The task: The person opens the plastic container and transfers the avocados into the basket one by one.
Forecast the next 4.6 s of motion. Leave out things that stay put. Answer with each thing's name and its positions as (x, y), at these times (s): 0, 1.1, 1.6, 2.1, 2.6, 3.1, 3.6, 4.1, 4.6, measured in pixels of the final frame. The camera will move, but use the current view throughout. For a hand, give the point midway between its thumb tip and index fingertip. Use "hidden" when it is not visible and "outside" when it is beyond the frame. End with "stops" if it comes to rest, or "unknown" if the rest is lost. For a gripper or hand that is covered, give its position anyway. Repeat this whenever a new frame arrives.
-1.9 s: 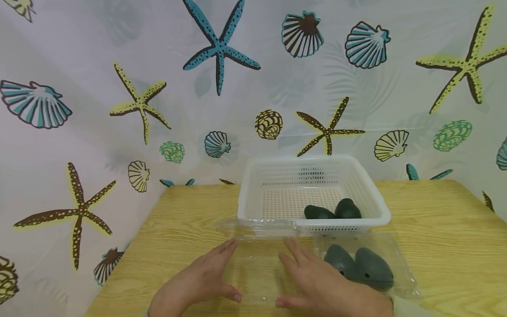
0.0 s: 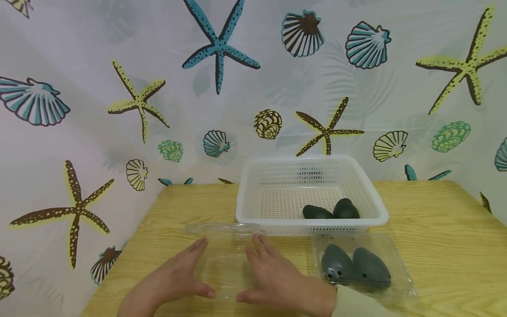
clear plastic clamshell container: (227, 261) (202, 255) (199, 249) stops
right hand: (245, 266) (223, 262) (218, 255) (217, 253) (235, 259) (285, 251) (339, 239) (372, 244) (384, 240)

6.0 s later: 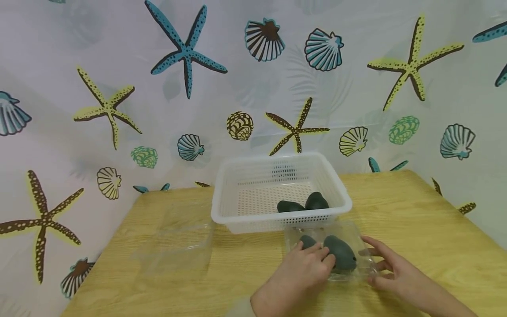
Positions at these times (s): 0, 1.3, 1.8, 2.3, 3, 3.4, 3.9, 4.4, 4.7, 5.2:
clear plastic clamshell container: (329, 253) (327, 253) (326, 251) (326, 250) (326, 252) (322, 253) (322, 251) (318, 252) (316, 252) (311, 254)
left hand: (324, 258) (323, 260) (319, 258) (321, 258) (321, 256) (317, 231) (317, 218) (304, 206) (302, 206) (294, 236)
right hand: (359, 249) (358, 247) (357, 247) (352, 249) (349, 252) (348, 251) (348, 254) (351, 259) (349, 260) (344, 263)

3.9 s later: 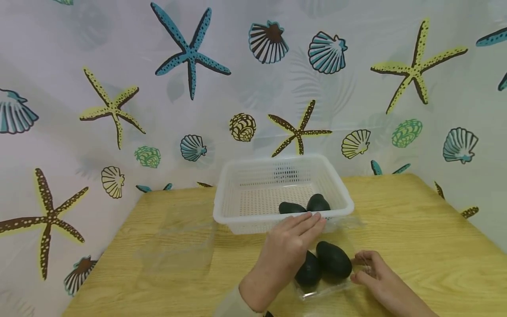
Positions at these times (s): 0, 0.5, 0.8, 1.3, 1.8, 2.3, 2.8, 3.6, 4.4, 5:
clear plastic clamshell container: (323, 254) (318, 255) (317, 255) (312, 255) (310, 256) (302, 256) (300, 256) stops
dark green avocado: (334, 261) (334, 261) (334, 261) (334, 261) (334, 261) (334, 261) (334, 261) (298, 277) stops
left hand: (319, 220) (306, 208) (303, 208) (295, 238) (296, 262) (286, 268) unknown
right hand: (349, 257) (353, 261) (350, 263) (345, 265) (341, 263) (335, 255) (322, 245) (293, 266) stops

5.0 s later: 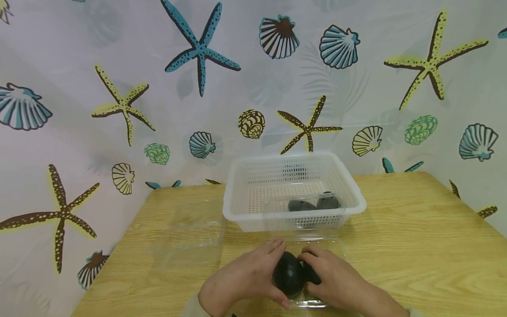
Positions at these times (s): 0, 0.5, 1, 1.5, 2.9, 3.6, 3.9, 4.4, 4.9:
dark green avocado: (314, 273) (315, 272) (317, 270) (321, 269) (341, 259) (364, 248) (370, 239) (371, 219) (366, 200)
right hand: (301, 267) (300, 265) (301, 264) (304, 262) (324, 249) (345, 236) (351, 228) (355, 209) (350, 194)

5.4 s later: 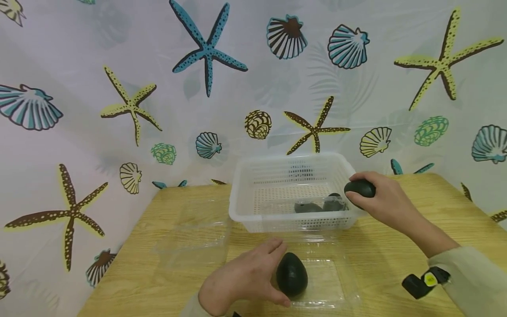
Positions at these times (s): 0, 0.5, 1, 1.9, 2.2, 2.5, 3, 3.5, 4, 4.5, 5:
dark green avocado: (360, 190) (347, 188) (334, 194) (323, 188) stops
right hand: (345, 185) (334, 184) (326, 191) (332, 198) (336, 196) (342, 191) (351, 198) (354, 205) (346, 215) (332, 231) (312, 248)

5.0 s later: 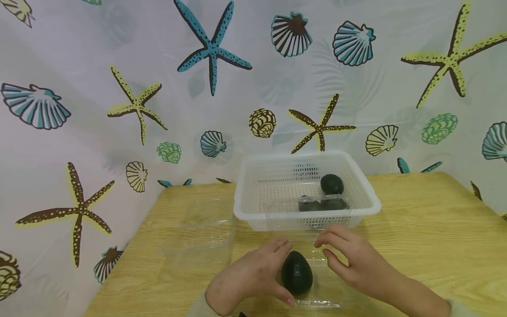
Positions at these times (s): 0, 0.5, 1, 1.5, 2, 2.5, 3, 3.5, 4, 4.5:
dark green avocado: (297, 273) (297, 273) (297, 273) (293, 273) (296, 274) (303, 275) (307, 276) (307, 274) (309, 274) (312, 272)
right hand: (317, 247) (301, 263) (294, 271) (288, 271) (288, 270) (292, 268) (293, 265) (293, 265) stops

